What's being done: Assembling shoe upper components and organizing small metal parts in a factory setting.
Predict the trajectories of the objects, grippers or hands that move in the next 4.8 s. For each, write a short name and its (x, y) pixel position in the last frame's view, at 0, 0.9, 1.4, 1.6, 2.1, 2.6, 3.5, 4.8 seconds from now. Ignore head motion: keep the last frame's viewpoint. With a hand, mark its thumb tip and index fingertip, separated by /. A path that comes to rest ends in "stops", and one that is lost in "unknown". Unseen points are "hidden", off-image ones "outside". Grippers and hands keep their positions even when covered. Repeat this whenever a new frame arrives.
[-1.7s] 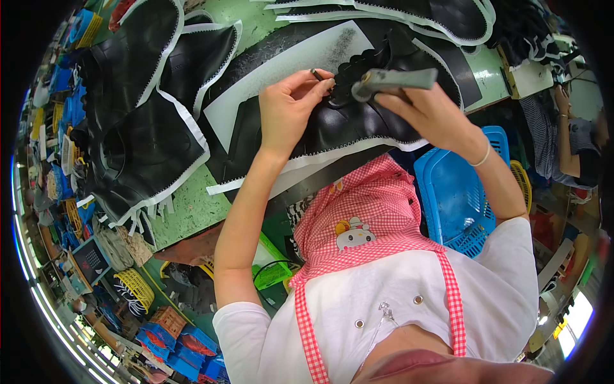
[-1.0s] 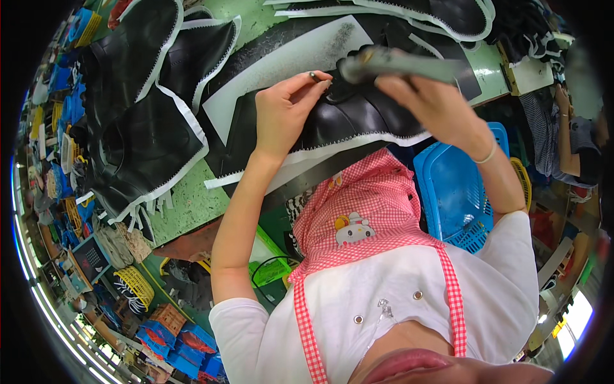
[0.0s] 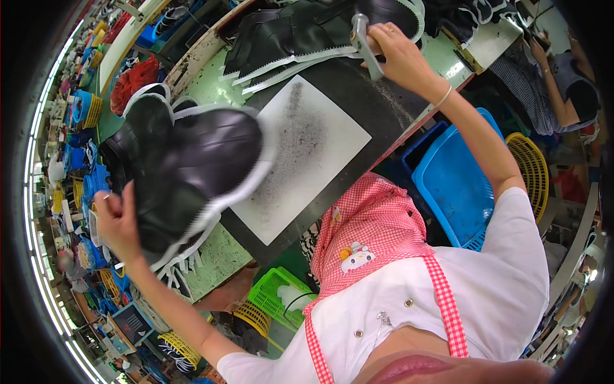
metal hammer with wooden handle: (366, 44) (378, 137) (372, 131) (365, 108) (376, 134) (371, 135) (391, 110) (368, 132)
small metal hole punch: (277, 136) (311, 136) (322, 140) (320, 146) (329, 154) (302, 113) (337, 127) (302, 120)
black shoe upper with white trim: (187, 173) (153, 178) stops
black shoe upper with white trim: (321, 34) (319, 150) (322, 154) (323, 156) (321, 158) (321, 156) (315, 155) (310, 156)
left hand: (125, 186)/(116, 208) (325, 153)/(306, 147) (329, 149)/(322, 140) (326, 148)/(319, 144) (325, 150)/(325, 149) (308, 120)/(311, 112) (340, 131)/(338, 123) (307, 119)/(312, 116)
right hand: (365, 53)/(372, 39) (369, 137)/(362, 118) (359, 141)/(362, 124) (354, 127)/(364, 114) (365, 142)/(362, 131) (360, 145)/(359, 137) (373, 134)/(362, 118) (359, 144)/(354, 137)

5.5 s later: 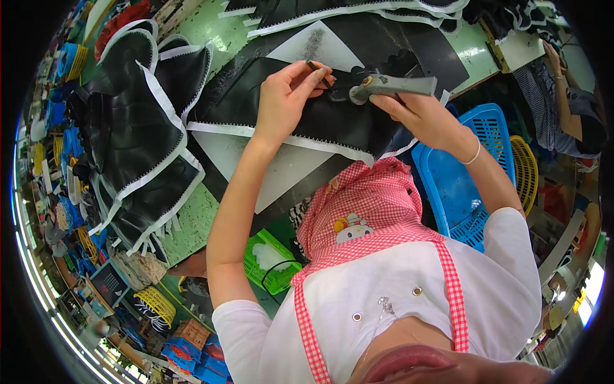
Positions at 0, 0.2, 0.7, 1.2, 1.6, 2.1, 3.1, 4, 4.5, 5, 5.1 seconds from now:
metal hammer with wooden handle: (389, 86) (449, 49) (385, 101) (397, 89) (397, 102) (454, 51) (396, 41) (392, 29) (411, 21) (349, 65) (334, 62)
small metal hole punch: (317, 71) (333, 81) (313, 70) (324, 80) (291, 44) (330, 67) (535, 348) (350, 70) (337, 111) (311, 114) (317, 120)
black shoe upper with white trim: (326, 113) (325, 115) (328, 115) (326, 114) (329, 110) (213, 86) (108, 120) stops
black shoe upper with white trim: (312, 6) (312, 6) (312, 6) (312, 6) (312, 6) (312, 6) (347, 89) (349, 106) (352, 130) (334, 133) (333, 133)
left hand: (323, 71)/(331, 74) (335, 87)/(337, 80) (320, 70)/(326, 69) (333, 87)/(333, 78) (304, 47)/(303, 60) (124, 100)/(96, 139) (436, 230)/(447, 195) (349, 86)/(340, 78) (337, 117)/(333, 111) (316, 117)/(303, 116) (315, 122)/(310, 119)
right hand: (380, 100)/(371, 92) (407, 80)/(392, 69) (376, 118)/(368, 100) (383, 103)/(372, 91) (388, 113)/(380, 101) (424, 66)/(420, 55) (380, 77)/(386, 59) (375, 51)/(370, 42) (394, 49)/(391, 26) (341, 71)/(327, 42) (329, 69)/(317, 40)

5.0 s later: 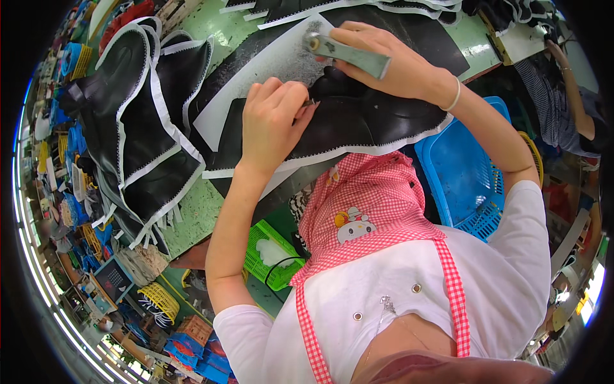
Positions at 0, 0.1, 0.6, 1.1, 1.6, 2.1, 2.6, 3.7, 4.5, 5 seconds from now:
metal hammer with wooden handle: (345, 54) (330, 51) (322, 50) (378, 75) (345, 57) (388, 83) (379, 85) (430, 35) (429, 51) (380, 88)
small metal hole punch: (309, 103) (315, 108) (332, 122) (296, 88) (321, 124) (324, 120) (303, 82) (333, 79) (336, 82) (298, 76)
left hand: (315, 106)/(301, 104) (313, 111)/(308, 107) (324, 117)/(321, 114) (310, 99)/(295, 97) (312, 119)/(313, 117) (314, 122)/(315, 117) (300, 84)/(306, 74) (340, 85)/(338, 80) (338, 87)/(337, 81) (306, 77)/(312, 71)
right hand: (338, 60)/(324, 33) (326, 59)/(313, 30) (349, 75)/(345, 64) (366, 84)/(364, 58) (350, 78)/(345, 55) (373, 95)/(377, 73) (366, 99)/(363, 88) (402, 62)/(392, 40) (376, 86)/(360, 67) (371, 105)/(364, 88)

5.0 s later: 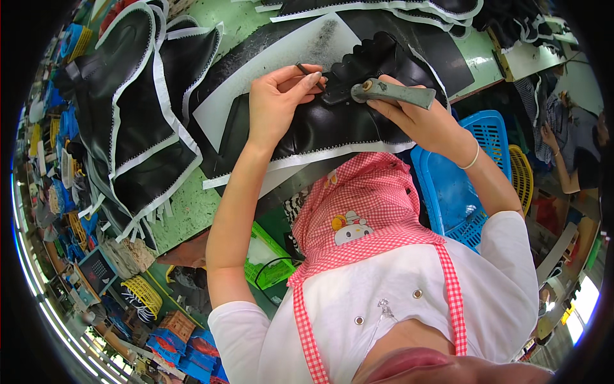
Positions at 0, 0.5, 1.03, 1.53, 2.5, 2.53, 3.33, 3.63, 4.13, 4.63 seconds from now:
metal hammer with wooden handle: (390, 93) (448, 49) (417, 45) (374, 102) (451, 30) (445, 55) (363, 51) (354, 35) (373, 67) (354, 53)
small metal hole punch: (308, 74) (328, 80) (312, 79) (281, 65) (124, 80) (132, 70) (339, 105) (348, 113) (337, 98) (338, 112)
black shoe upper with white trim: (334, 119) (330, 119) (327, 118) (339, 117) (113, 93) stops
black shoe upper with white trim: (321, 3) (321, 3) (321, 3) (321, 3) outside (377, 12) (356, 123) (357, 116) (354, 114) (353, 113)
left hand: (317, 75)/(322, 69) (333, 87)/(332, 79) (321, 86)/(324, 80) (302, 70)/(282, 70) (150, 73)/(134, 84) (166, 66)/(151, 70) (339, 103)/(333, 101) (337, 107)/(344, 104) (335, 96)/(327, 96) (332, 108)/(332, 107)
right hand: (379, 109)/(373, 92) (408, 87)/(394, 56) (389, 77)/(375, 58) (363, 117)/(359, 106) (421, 25)/(422, 12) (419, 51)/(421, 36) (351, 76)/(352, 63) (349, 63)/(358, 56) (369, 84)/(367, 60) (356, 69)/(352, 46)

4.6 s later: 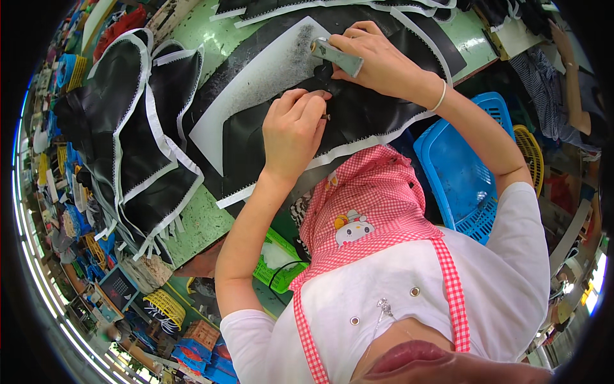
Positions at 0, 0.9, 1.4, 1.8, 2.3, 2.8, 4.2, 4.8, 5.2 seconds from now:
metal hammer with wooden handle: (335, 56) (375, 84) (376, 85) (378, 82) (381, 73) (380, 67) (362, 86) (363, 99) (384, 70)
small metal hole punch: (325, 117) (298, 72) (303, 76) (306, 74) (324, 87) (310, 81) (291, 86) (251, 85) (264, 84)
black shoe upper with white trim: (338, 117) (330, 118) (331, 118) (333, 116) (334, 117) (334, 116) (329, 122) (323, 119) (313, 115)
left hand: (320, 113)/(318, 113) (305, 78)/(305, 65) (316, 78)/(318, 71) (319, 78)/(320, 72) (331, 89)/(329, 81) (320, 85)/(323, 79) (296, 84)/(305, 83) (270, 85)/(278, 90) (299, 103)/(267, 102)
right hand: (339, 71)/(331, 49) (362, 101)/(355, 90) (374, 105)/(354, 95) (367, 101)/(355, 89) (376, 95)/(362, 77) (373, 85)/(361, 73) (353, 103)/(349, 92) (354, 113)/(359, 104) (366, 90)/(357, 76)

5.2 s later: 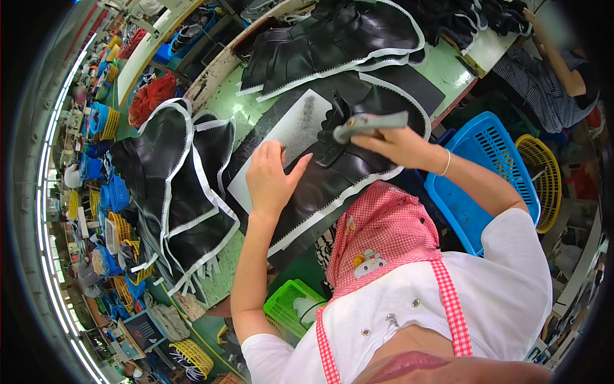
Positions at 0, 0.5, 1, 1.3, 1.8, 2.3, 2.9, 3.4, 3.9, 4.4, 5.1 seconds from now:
metal hammer with wooden handle: (368, 124) (385, 56) (388, 52) (377, 164) (335, 120) (329, 114) (319, 123) (371, 94) (351, 124) (374, 145) (373, 146)
small metal hole punch: (283, 149) (272, 157) (261, 165) (253, 171) (327, 164) (338, 172) (338, 172) (326, 163) (331, 167) (332, 159) (324, 141)
black shoe upper with white trim: (326, 171) (193, 162) (164, 173) stops
black shoe upper with white trim: (331, 46) (338, 48) (327, 71) (328, 171) (342, 176) stops
left hand: (312, 162)/(287, 163) (135, 192)/(128, 210) (139, 212)/(133, 217) (266, 160)/(254, 146) (331, 160)/(323, 160) (332, 167)/(332, 166) (332, 166)/(332, 166) (322, 157)/(319, 162) (338, 163)/(329, 164) (336, 160)/(332, 156) (327, 141)/(331, 134)
right hand: (358, 143)/(350, 133) (380, 71)/(383, 56) (364, 83)/(372, 76) (373, 179)/(371, 168) (336, 144)/(337, 129) (333, 136)/(335, 127) (339, 135)/(321, 118) (360, 121)/(356, 107) (351, 140)/(346, 119) (366, 158)/(366, 150) (363, 160)/(366, 154)

